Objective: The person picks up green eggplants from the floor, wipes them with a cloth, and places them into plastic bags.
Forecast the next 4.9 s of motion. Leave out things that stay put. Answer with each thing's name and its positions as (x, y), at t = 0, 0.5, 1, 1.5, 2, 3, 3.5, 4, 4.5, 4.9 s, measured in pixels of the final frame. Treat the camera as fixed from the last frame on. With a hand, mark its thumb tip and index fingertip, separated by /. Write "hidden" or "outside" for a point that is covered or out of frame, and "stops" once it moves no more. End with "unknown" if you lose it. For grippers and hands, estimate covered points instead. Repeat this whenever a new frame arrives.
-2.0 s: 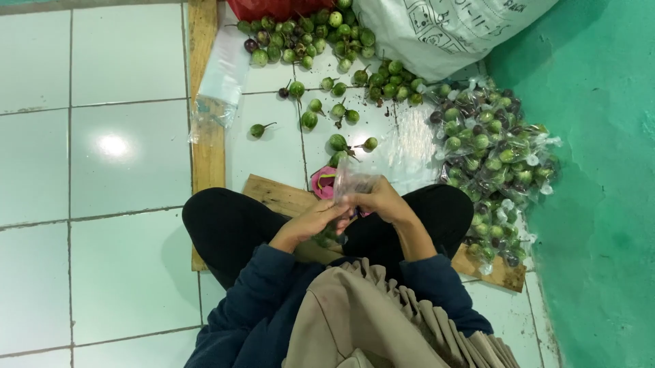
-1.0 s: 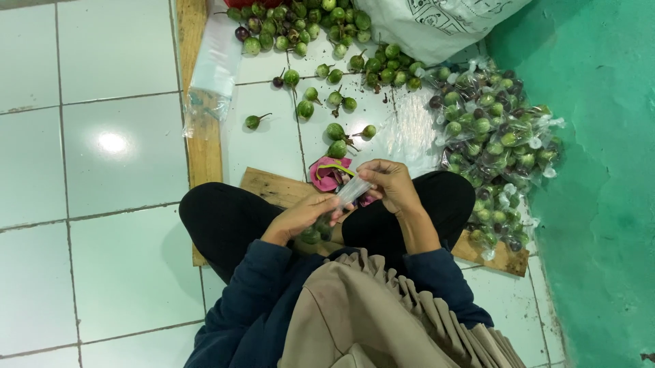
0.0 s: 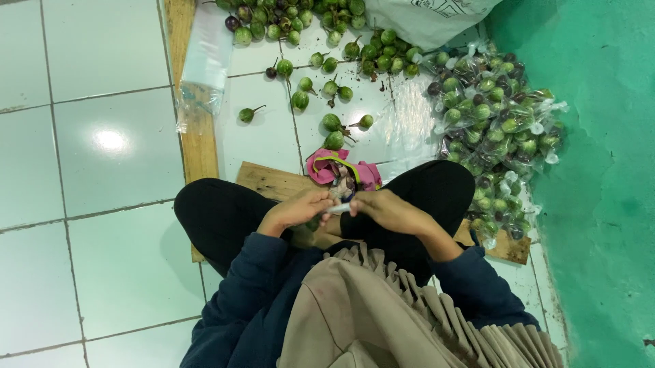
clear bag filled with eggplants: (310, 225) (327, 201) (328, 203) (328, 207) (323, 212) (329, 209) (336, 202) (343, 210) (383, 200) (473, 212)
left hand: (331, 201)/(336, 208) (326, 178)/(331, 164) (331, 185)/(328, 181) (332, 189)/(330, 188) (328, 185)/(326, 186) (335, 189)/(342, 180) (343, 185)/(342, 176) (340, 185)/(351, 180) (404, 202)/(411, 173) (472, 220)/(480, 200)
right hand: (353, 204)/(356, 216) (334, 177)/(331, 176) (334, 187)/(331, 181) (334, 190)/(333, 180) (335, 191)/(341, 164) (339, 186)/(340, 178) (342, 180)/(341, 174) (340, 187)/(343, 175) (402, 183)/(404, 175) (541, 213)/(544, 207)

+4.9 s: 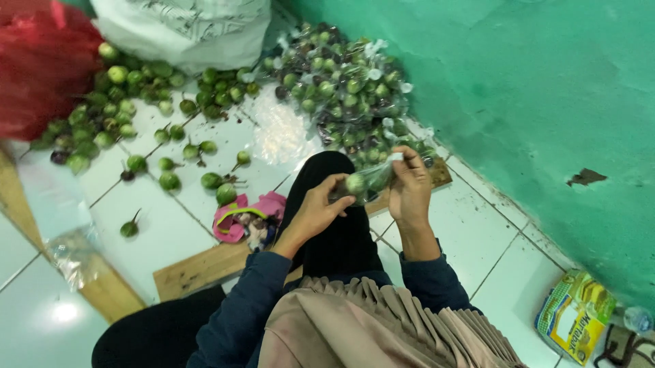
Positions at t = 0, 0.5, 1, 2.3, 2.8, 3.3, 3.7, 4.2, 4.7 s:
clear bag filled with eggplants: (363, 183) (395, 150) (389, 154) stops
pink patterned cloth: (248, 220) (248, 220) (248, 220) (248, 226) (244, 228) (244, 228) (244, 228) (227, 235) (230, 221)
clear plastic bag: hidden hidden hidden hidden (275, 130) (260, 130) (161, 271) outside outside
small green eggplant: (129, 229) (129, 229) (129, 229) (129, 229) (129, 229) (129, 229) (129, 229) (126, 228) (143, 210)
left hand: (352, 199)/(350, 177) (383, 167)/(375, 141) (287, 174)/(285, 161) (230, 247)/(230, 249) (232, 245)/(229, 246) (232, 246)/(228, 245) (122, 263)/(113, 254) (126, 234)/(115, 224) (147, 206)/(136, 204)
right hand: (396, 158)/(396, 151) (442, 121)/(448, 116) (341, 117)/(342, 106) (250, 227)/(249, 227) (275, 154)/(278, 136) (277, 141)/(279, 141) (209, 261)/(202, 257) (235, 221)/(227, 214) (243, 200)/(249, 199)

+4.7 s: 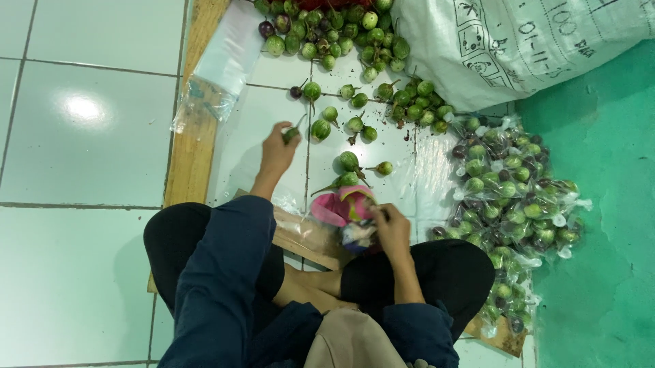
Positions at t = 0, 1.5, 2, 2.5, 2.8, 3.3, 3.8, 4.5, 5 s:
pink patterned cloth: (348, 215) (342, 216) (368, 216) (341, 214) (347, 219) (353, 219) stops
clear plastic bag: (292, 223) (292, 223) (292, 223) (292, 223) (292, 223) (292, 223) (270, 206) (289, 207) (344, 242)
small green eggplant: (290, 134) (359, 214) (348, 213) (355, 218) (326, 191) (352, 199) (351, 201) (349, 208) (350, 210)
left hand: (298, 136)/(289, 125) (364, 227)/(354, 204) (356, 228)/(354, 190) (362, 231)/(360, 191) (340, 190)/(323, 169) (274, 157)/(276, 156) (232, 171)/(238, 175) (271, 170)/(258, 179) (325, 208)/(324, 197)
right hand: (371, 209)/(372, 210) (359, 214)/(371, 212) (402, 202)/(390, 209) (378, 197)/(370, 210) (355, 204)/(356, 194) (348, 203)/(348, 196) (349, 204)/(350, 190) (349, 205)/(348, 198) (346, 204)/(345, 202)

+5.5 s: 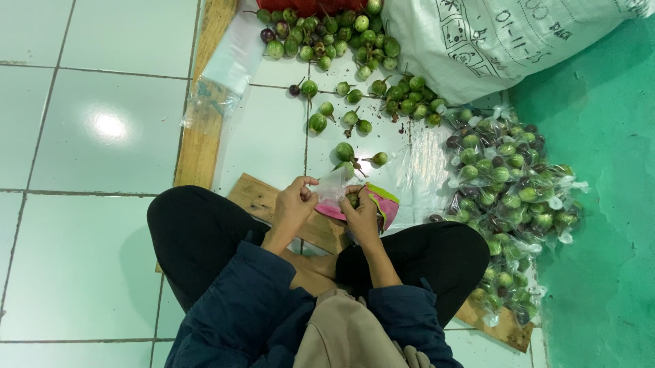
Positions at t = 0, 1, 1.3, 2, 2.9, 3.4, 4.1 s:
pink patterned cloth: (356, 210) (356, 210) (356, 210) (356, 210) (356, 210) (350, 210) (331, 199)
clear plastic bag: (332, 186) (356, 164) (368, 149) (310, 154) (326, 163) stops
small green eggplant: (352, 199) (357, 168) (356, 160) (306, 155) (314, 149) stops
small green eggplant: (380, 158) (380, 158) (380, 158) (374, 159) (352, 181) (343, 229) (324, 198)
left hand: (314, 197)/(316, 187) (337, 179)/(340, 175) (335, 169)/(339, 165) (277, 155)/(279, 151) (351, 186)/(346, 169) (348, 222)/(346, 221) (333, 195)/(330, 195)
right hand: (341, 197)/(342, 195) (347, 179)/(351, 154) (344, 171)/(341, 157) (377, 167)/(372, 155) (349, 193)/(359, 169) (362, 216)/(361, 212) (323, 202)/(327, 178)

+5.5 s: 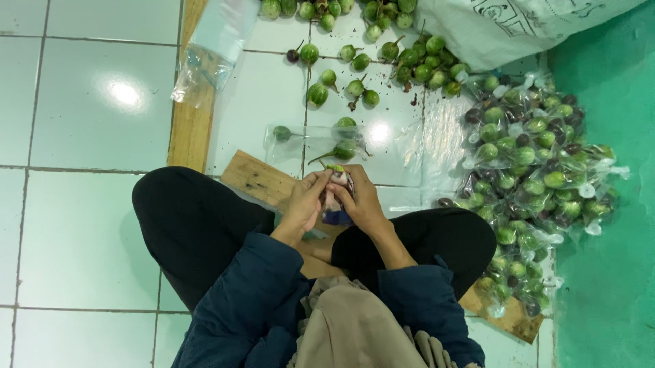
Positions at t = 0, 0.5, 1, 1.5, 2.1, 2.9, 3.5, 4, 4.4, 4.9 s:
pink patterned cloth: (338, 192) (340, 191) (352, 203) (362, 194) (362, 194) (362, 194) (348, 185) (343, 176) (342, 175) (361, 175)
clear plastic bag: (312, 141) (312, 141) (312, 141) (315, 146) (312, 145) (269, 124) (245, 133) (243, 115) (243, 93) (244, 103)
small green eggplant: (281, 134) (281, 134) (281, 134) (281, 134) (281, 134) (275, 133) (258, 141) (266, 141) (262, 138) (257, 135)
small green eggplant: (336, 174) (340, 169) (332, 180) (388, 154) (356, 147) (303, 141) (254, 135) (258, 132) (255, 124) (251, 113)
left hand: (328, 170)/(333, 177) (334, 167)/(337, 174) (343, 181)/(328, 169) (365, 161)/(368, 148) (342, 149)/(341, 156) (270, 127)/(269, 125) (244, 114)/(231, 122) (243, 100)/(234, 105) (282, 88)/(276, 78) (354, 99)/(360, 87)
right hand: (327, 185)/(335, 170) (333, 182)/(340, 167) (361, 175)/(363, 167) (400, 149)/(397, 155) (374, 141)/(373, 150) (378, 146)/(377, 138) (351, 164)/(352, 155) (331, 177)/(338, 150) (341, 175)/(339, 169) (333, 174)/(334, 167)

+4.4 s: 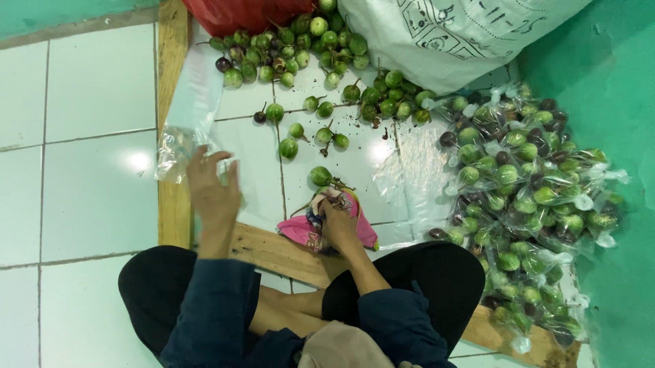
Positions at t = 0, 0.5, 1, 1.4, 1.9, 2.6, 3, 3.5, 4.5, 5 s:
pink patterned cloth: (325, 222) (345, 218) (340, 206) (342, 173) (289, 220) (300, 218) (324, 210) (320, 212) (308, 214) (333, 226)
small green eggplant: (323, 135) (326, 134) (324, 149) (285, 209) (290, 216) (298, 226) (300, 223) (310, 224) (311, 221) (309, 214)
left hand: (237, 163)/(229, 156) (326, 144)/(329, 132) (330, 149)/(319, 136) (285, 210)/(282, 200) (302, 219)/(301, 215) (312, 234)/(297, 201) (308, 233)/(289, 195) (315, 235)/(299, 192) (305, 214)/(310, 214) (304, 212)/(301, 204)
right hand: (325, 221)/(322, 216) (315, 223)/(317, 215) (318, 220)/(316, 201) (340, 171)/(339, 166) (291, 226)/(287, 204) (295, 220)/(306, 200) (319, 196)/(336, 187) (315, 200)/(321, 202) (307, 207)/(316, 197) (332, 203)/(344, 207)

